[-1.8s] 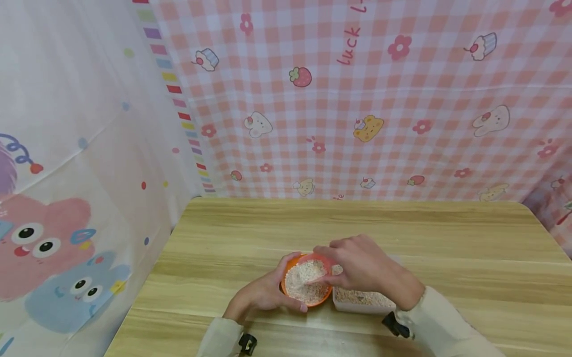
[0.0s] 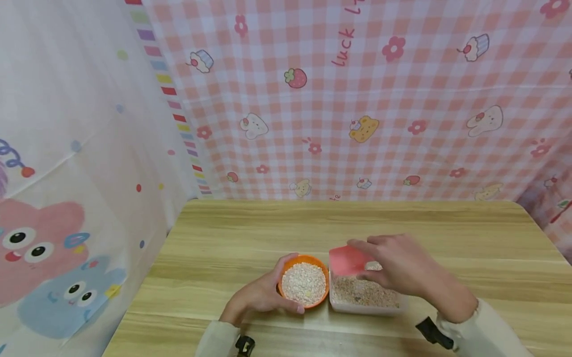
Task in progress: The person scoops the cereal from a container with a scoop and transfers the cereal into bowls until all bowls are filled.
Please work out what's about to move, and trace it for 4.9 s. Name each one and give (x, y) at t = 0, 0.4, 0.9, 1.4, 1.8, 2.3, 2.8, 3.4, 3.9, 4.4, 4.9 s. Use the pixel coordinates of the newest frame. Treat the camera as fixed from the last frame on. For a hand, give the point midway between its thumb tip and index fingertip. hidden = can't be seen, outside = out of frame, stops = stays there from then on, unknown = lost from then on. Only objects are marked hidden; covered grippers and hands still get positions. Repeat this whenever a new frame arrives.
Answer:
pink plastic scoop: (349, 261) (362, 263) (374, 270) (379, 271) (380, 273) (379, 275) (375, 275) (369, 274) (359, 282) stops
left hand: (299, 273) (299, 273) (299, 274) (300, 271) (310, 254) (332, 267) stops
right hand: (348, 259) (361, 261) (373, 266) (376, 268) (376, 270) (375, 272) (370, 271) (364, 270) (354, 276) (350, 279) (350, 280)

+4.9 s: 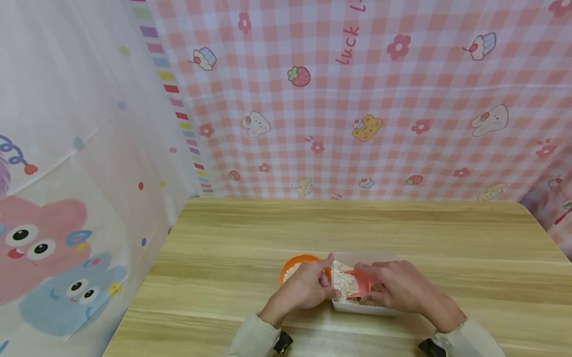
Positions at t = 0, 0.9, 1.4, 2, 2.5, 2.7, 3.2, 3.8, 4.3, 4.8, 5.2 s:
left hand: (333, 268) (333, 268) (334, 268) (333, 268) (318, 256) (307, 253) (288, 255) (292, 267) (296, 273) stops
right hand: (352, 280) (361, 273) stops

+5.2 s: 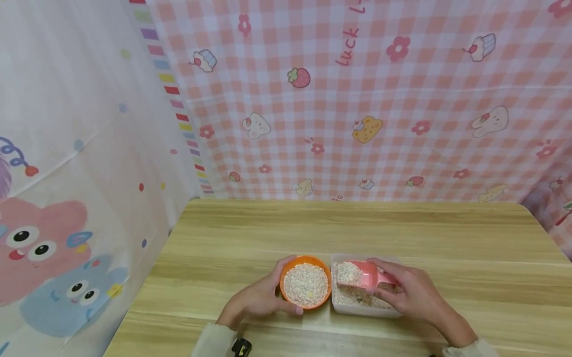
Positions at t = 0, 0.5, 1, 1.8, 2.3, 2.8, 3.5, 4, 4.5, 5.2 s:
pink plastic scoop: (363, 275) (364, 272) (360, 267) (335, 259) (327, 257) (322, 258) (321, 258) (323, 256) (346, 259) (379, 279)
left hand: (297, 275) (297, 274) (297, 274) (297, 274) (297, 274) (297, 274) (297, 273) (298, 274) (298, 274) (304, 255)
right hand: (364, 271) (364, 269) (362, 265) (336, 256) (325, 253) (322, 255) (318, 256) (323, 252) (345, 259) (375, 275)

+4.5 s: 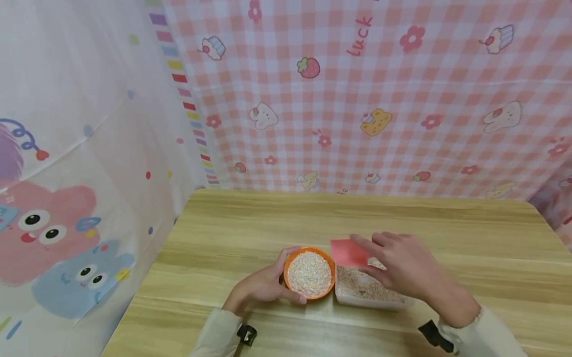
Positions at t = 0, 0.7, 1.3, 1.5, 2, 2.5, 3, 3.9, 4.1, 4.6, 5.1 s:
pink plastic scoop: (351, 253) (383, 273) (380, 282) (377, 283) (368, 283) (359, 271) (358, 270) (362, 268) stops
left hand: (302, 266) (309, 248) (337, 261) (338, 263) (338, 263) (339, 263) (338, 263) (337, 263) (338, 263) (337, 261) (324, 250)
right hand: (351, 252) (379, 270) (375, 279) (371, 281) (362, 280) (358, 270) (356, 268) (364, 264) stops

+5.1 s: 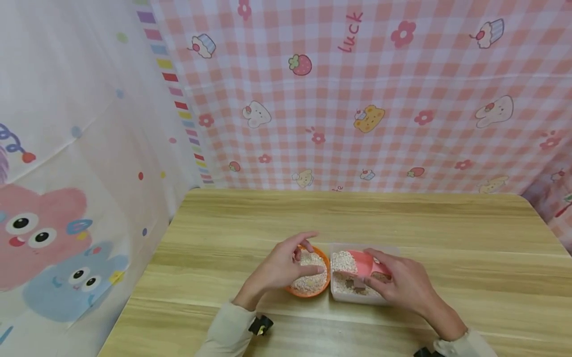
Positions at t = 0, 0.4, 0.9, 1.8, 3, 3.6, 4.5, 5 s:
pink plastic scoop: (358, 264) (358, 264) (358, 264) (360, 262) (344, 255) (338, 255) (335, 263) (331, 266)
left hand: (319, 248) (299, 248) (294, 255) (301, 264) stops
right hand: (359, 261) (359, 261) (359, 261) (361, 260) (342, 251) (337, 251) (331, 259) (328, 262)

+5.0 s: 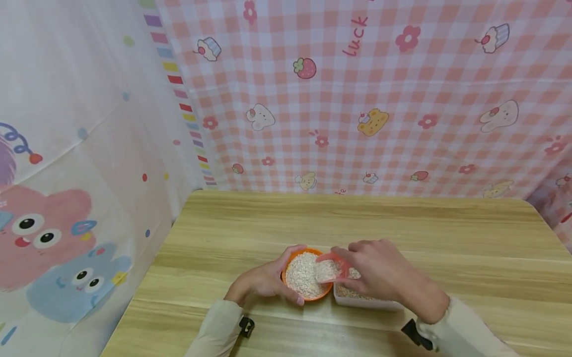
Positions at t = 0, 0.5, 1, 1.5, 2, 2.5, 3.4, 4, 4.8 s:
pink plastic scoop: (334, 269) (326, 272) (326, 270) (346, 260) (374, 260) (384, 265) (378, 270) (362, 268) (360, 282)
left hand: (303, 266) (304, 266) (303, 266) (303, 267) (304, 254) (322, 254) (336, 264) stops
right hand: (331, 265) (323, 269) (322, 267) (342, 259) (369, 258) (380, 261) (372, 267) (354, 265) (357, 276)

